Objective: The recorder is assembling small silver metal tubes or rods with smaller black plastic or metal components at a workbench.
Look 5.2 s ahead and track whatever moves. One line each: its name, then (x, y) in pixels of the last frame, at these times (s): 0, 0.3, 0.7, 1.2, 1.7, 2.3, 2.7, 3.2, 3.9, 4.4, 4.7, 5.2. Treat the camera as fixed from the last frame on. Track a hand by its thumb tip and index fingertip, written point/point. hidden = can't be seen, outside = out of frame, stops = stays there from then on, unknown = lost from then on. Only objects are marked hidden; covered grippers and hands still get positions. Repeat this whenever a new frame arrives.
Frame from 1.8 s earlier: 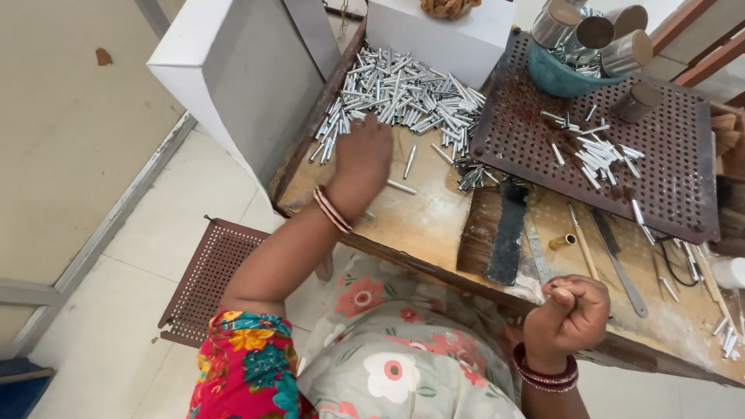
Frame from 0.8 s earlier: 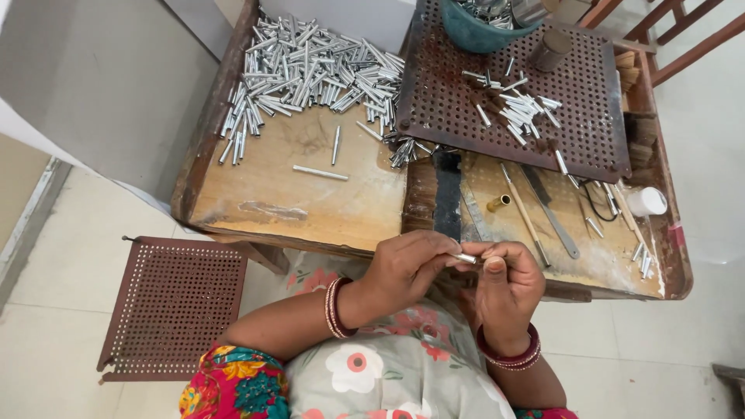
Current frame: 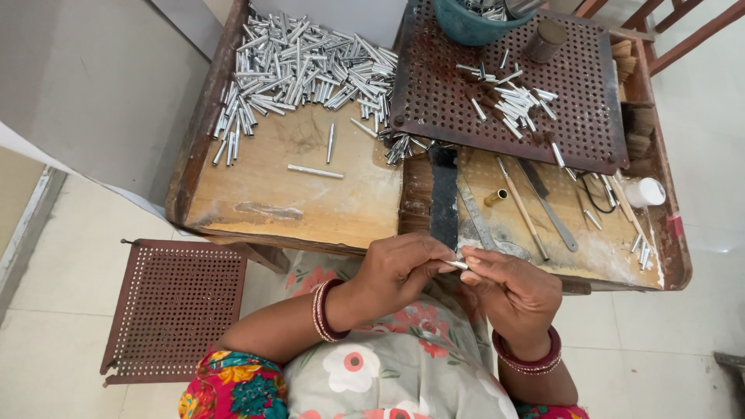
silver metal tube: (456, 264) (455, 260) (454, 264) (468, 268) (452, 234) (404, 202) (408, 203) (407, 207) (462, 270) (460, 274) (463, 274) (515, 294)
wooden stick tool with metal tip: (523, 208) (523, 208) (523, 208) (523, 208) (523, 208) (544, 220) (463, 251) (492, 240) (529, 204) stops
tuft of brown bristles: hidden hidden hidden hidden hidden hidden hidden (395, 196) (423, 222) (446, 242) (459, 254) (508, 278)
left hand: (443, 265)/(445, 254) (442, 260)/(444, 251) (446, 266)/(445, 256) (447, 269)/(450, 258) (437, 241)/(444, 233) (401, 202)/(406, 202) (405, 205)/(411, 202) (409, 213)/(413, 210) (448, 254)/(454, 252) (441, 250)/(450, 254) (458, 275)/(457, 271) (457, 321)/(445, 305)
right hand: (467, 270)/(475, 259) (470, 305)/(494, 237) (464, 326)/(473, 244) (462, 273)/(468, 255) (447, 255)/(452, 243) (548, 242)/(558, 249) (481, 269)/(491, 261) (495, 259)/(502, 253) (462, 276)/(469, 265) (461, 282)/(469, 273) (461, 295)/(469, 296) (519, 303)/(520, 294)

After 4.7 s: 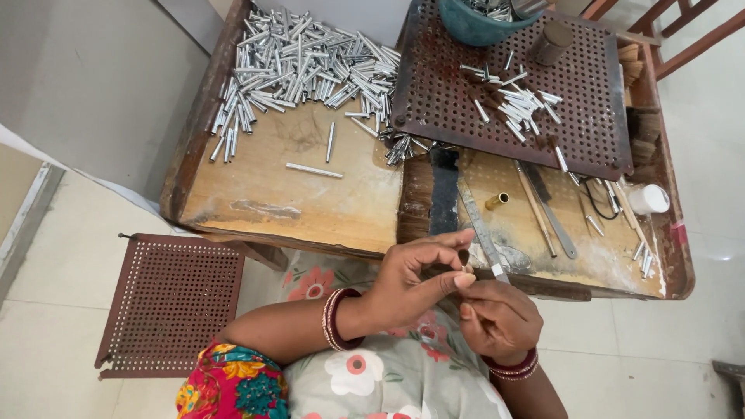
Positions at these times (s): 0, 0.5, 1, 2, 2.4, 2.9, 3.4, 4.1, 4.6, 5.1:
silver metal tube: (468, 277) (516, 305) (511, 309) (535, 166) (545, 104) stops
steel ruler with sliding stop: (481, 229) (484, 224) (483, 225) (499, 229) stops
tuft of brown bristles: (463, 257) (511, 281) (504, 282) hidden hidden hidden hidden hidden hidden hidden
left hand: (462, 278)/(462, 274) (459, 323)/(448, 307) (465, 315)/(450, 297) (416, 259)/(419, 187) (423, 248)/(405, 189) (397, 247)/(396, 216) (403, 247)/(403, 241) (453, 261)/(444, 265) (501, 207)/(517, 152) (500, 208)/(525, 159)
right hand: (464, 298)/(473, 299) (522, 306)/(523, 297) (515, 302)/(514, 296) (522, 149)/(535, 131) (436, 257)/(445, 239) (411, 241)/(417, 238) (434, 236)/(441, 237) (454, 269)/(461, 258) (517, 192)/(513, 192) (512, 202)/(510, 198)

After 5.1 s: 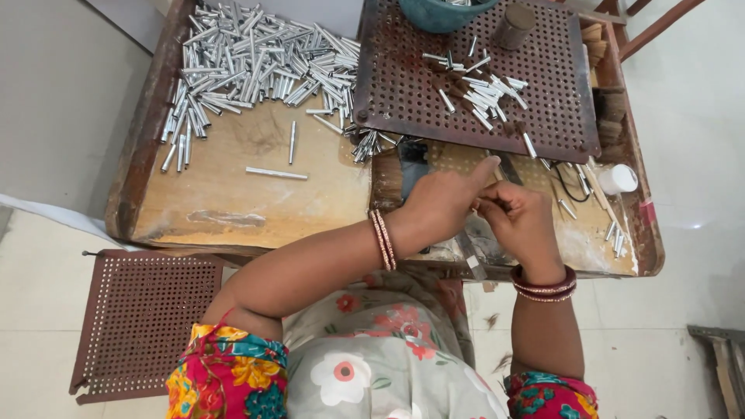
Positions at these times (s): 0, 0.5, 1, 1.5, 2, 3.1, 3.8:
left hand: (471, 207)/(491, 156) (448, 221)/(461, 145) (372, 196)/(363, 208) (368, 198)/(363, 202) (367, 196)/(361, 193) (457, 242)/(451, 242) (404, 207)/(409, 194)
right hand: (482, 200)/(480, 196) (461, 245)/(498, 182) (461, 208)/(475, 198) (462, 205)/(477, 202) (462, 201)/(478, 201) (487, 244)/(482, 237) (474, 249)/(479, 241)

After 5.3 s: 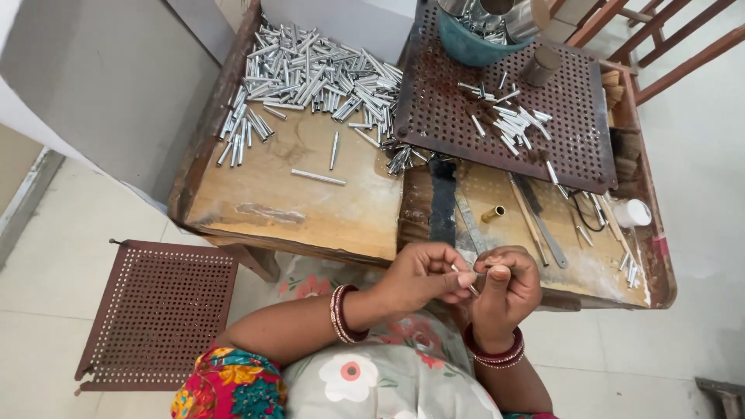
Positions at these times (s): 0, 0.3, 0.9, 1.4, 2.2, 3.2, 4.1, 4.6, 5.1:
silver metal tube: (464, 280) (463, 284) (458, 273) (456, 271) (459, 272) (417, 216) (408, 196) (414, 203) (460, 257)
wooden stick tool with metal tip: (527, 219) (527, 219) (527, 219) (527, 219) (527, 219) (541, 212) (455, 249) (455, 244) (527, 222)
left hand: (463, 272)/(461, 270) (452, 295)/(457, 287) (447, 273)/(448, 263) (447, 271)/(449, 262) (451, 278)/(451, 264) (413, 220)/(417, 212) (405, 198)/(410, 196) (414, 206)/(415, 208) (458, 259)/(467, 256)
right hand: (499, 267)/(497, 262) (491, 268)/(489, 262) (478, 274)/(476, 268) (453, 290)/(474, 256) (463, 332)/(481, 253) (528, 220)/(539, 216) (471, 266)/(480, 257) (468, 262)/(476, 252) (463, 276)/(474, 258)

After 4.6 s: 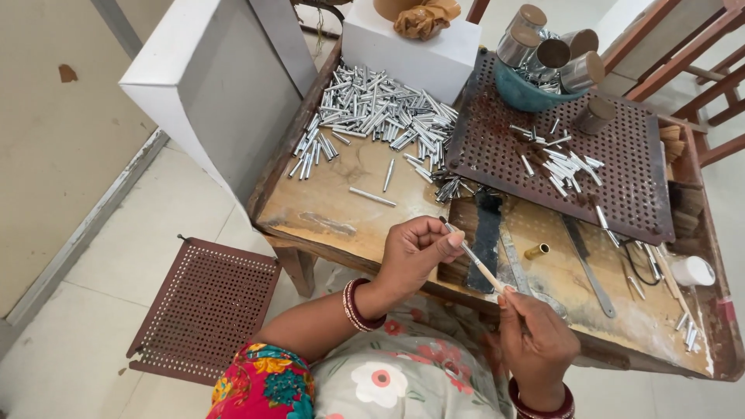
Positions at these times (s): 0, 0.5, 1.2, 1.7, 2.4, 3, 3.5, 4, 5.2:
silver metal tube: (454, 234) (496, 290) (496, 309) (502, 310) (545, 349) (582, 236) hidden hidden hidden
wooden stick tool with metal tip: (491, 277) (561, 265) stops
steel ruler with sliding stop: (514, 261) (514, 261) (514, 261) (514, 261) (521, 277) (508, 254) stops
tuft of brown bristles: (442, 220) hidden hidden (500, 291) (540, 331) hidden hidden hidden hidden
left hand: (455, 237)/(454, 239) (494, 291)/(503, 289) (485, 279)/(488, 288) (499, 310)/(496, 312) (490, 353)/(496, 336) (473, 279)/(473, 270) (451, 279)/(460, 218) (415, 249)/(403, 215) (472, 274)/(465, 277)
right hand: (503, 297)/(511, 289) (497, 310)/(509, 294) (496, 315)/(505, 310) (496, 327)/(504, 326) (553, 357)/(553, 346) (592, 244)/(593, 235) (481, 293)/(490, 278) (459, 286)/(461, 278) (488, 282)/(495, 278)

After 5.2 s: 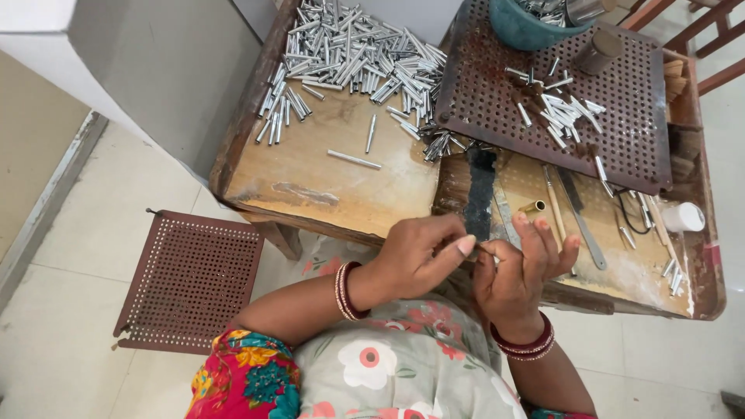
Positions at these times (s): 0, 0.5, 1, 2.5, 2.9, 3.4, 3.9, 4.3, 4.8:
tuft of brown bristles: (481, 248) hidden hidden hidden (445, 233) (456, 248) (462, 250) (471, 250) hidden
left hand: (468, 244)/(460, 246) (483, 256)/(471, 260) (496, 264)/(486, 270) (425, 215)/(422, 226) (436, 222)/(426, 227) (454, 246)/(452, 235) (455, 242)/(448, 253) (456, 241)/(453, 246) (493, 245)/(484, 248)
right hand: (485, 249)/(492, 245) (481, 264)/(489, 250) (498, 292)/(506, 259) (441, 243)/(443, 241) (454, 241)/(459, 238) (470, 245)/(473, 241) (466, 254)/(474, 245) (521, 269)/(528, 256) (544, 258)/(542, 258)

